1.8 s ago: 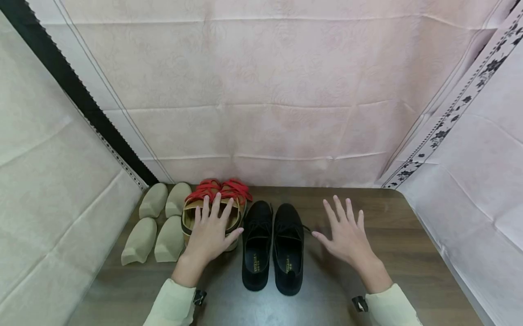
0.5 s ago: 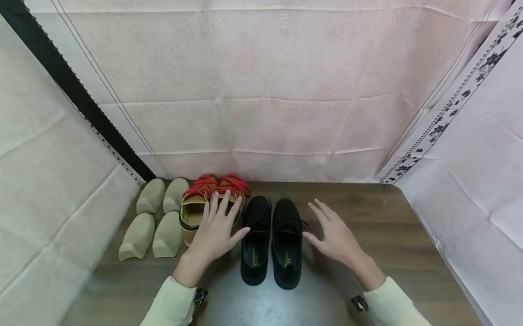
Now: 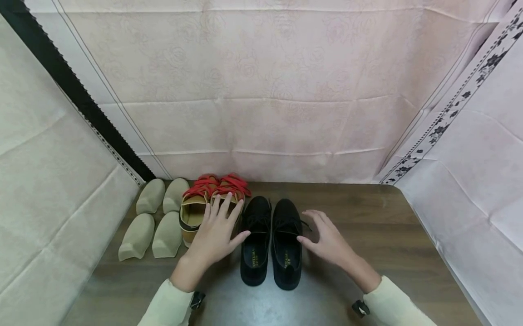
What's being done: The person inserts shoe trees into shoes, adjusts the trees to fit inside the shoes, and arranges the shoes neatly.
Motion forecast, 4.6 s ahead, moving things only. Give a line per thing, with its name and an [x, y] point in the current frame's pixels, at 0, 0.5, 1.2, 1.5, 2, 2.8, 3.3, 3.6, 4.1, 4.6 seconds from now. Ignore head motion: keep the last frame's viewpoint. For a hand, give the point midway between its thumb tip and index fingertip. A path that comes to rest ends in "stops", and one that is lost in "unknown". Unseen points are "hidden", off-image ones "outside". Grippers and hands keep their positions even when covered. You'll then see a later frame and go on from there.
left hand: [244, 216] [238, 218] [222, 220] [213, 220] [197, 221] [171, 225] [165, 235] [164, 239] stops

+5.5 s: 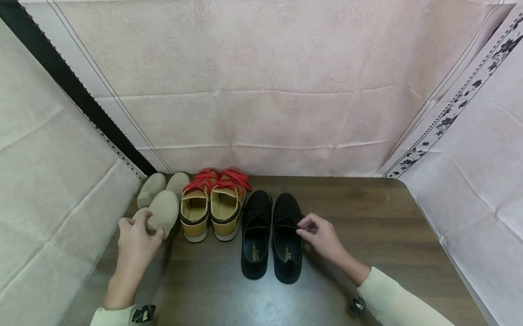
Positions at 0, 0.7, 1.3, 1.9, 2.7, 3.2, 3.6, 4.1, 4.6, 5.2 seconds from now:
beige shoe tree: [162, 214] [161, 202] [172, 193] [194, 185] [233, 196] [253, 211] [260, 223] [264, 237] [269, 244] [277, 243]
left hand: [153, 221] [149, 211] [160, 202] [180, 193] [221, 201] [240, 213] [247, 220] [253, 230] [261, 237] [272, 236]

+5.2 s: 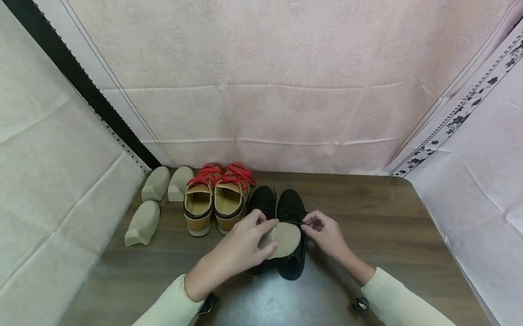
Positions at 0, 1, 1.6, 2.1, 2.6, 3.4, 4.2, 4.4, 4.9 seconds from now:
beige shoe tree: [280, 240] [292, 240] [294, 242] [293, 243] [294, 241] stops
left hand: [276, 232] [292, 232] stops

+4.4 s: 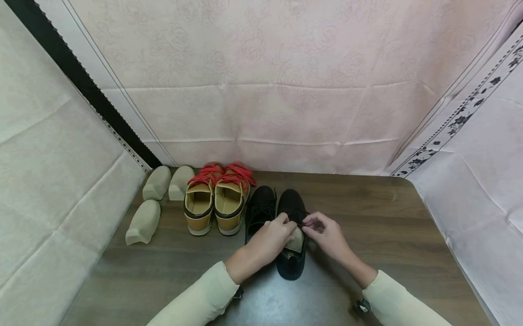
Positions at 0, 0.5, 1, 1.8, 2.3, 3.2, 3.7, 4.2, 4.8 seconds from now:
left hand: [295, 234] [295, 231] [292, 228] [293, 225] [293, 221] [293, 221] [293, 221] [290, 218] [278, 212]

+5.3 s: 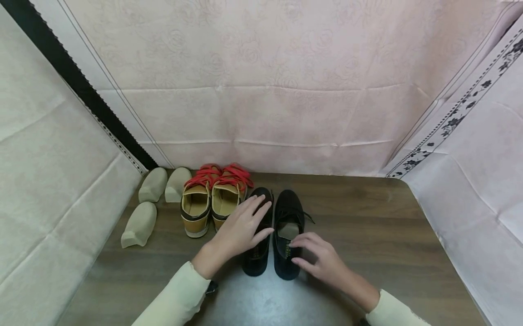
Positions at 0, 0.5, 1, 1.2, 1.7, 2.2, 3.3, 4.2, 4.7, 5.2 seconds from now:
beige shoe tree: [288, 232] [288, 232] [288, 232] [288, 231] [294, 231] [303, 229] [332, 224] [351, 218] [361, 215] [370, 212]
black lace-up shoe: [288, 234] [288, 234] [288, 234] [288, 234] [294, 234] [303, 232] [331, 228] [350, 221] [359, 218] [368, 215]
left hand: [269, 216] [267, 222] [264, 226] [264, 225] [268, 225] [279, 227] [291, 225] [306, 230] [311, 232] [320, 233]
right hand: [289, 253] [287, 263] [288, 265] [288, 264] [294, 263] [305, 260] [335, 252] [354, 242] [364, 239] [373, 235]

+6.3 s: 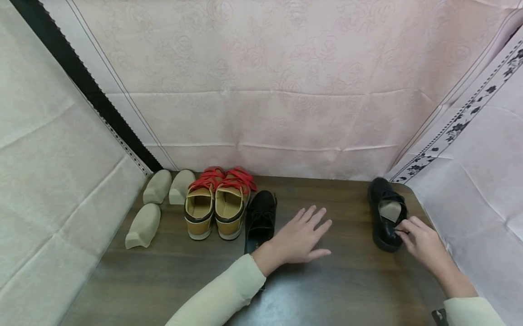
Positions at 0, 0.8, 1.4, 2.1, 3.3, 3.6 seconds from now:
beige shoe tree: [390, 211] [399, 210] [402, 210] stops
black lace-up shoe: [387, 215] [395, 213] [398, 213] stops
right hand: [395, 232] [408, 231] [413, 230] [410, 231] [351, 234] [336, 235]

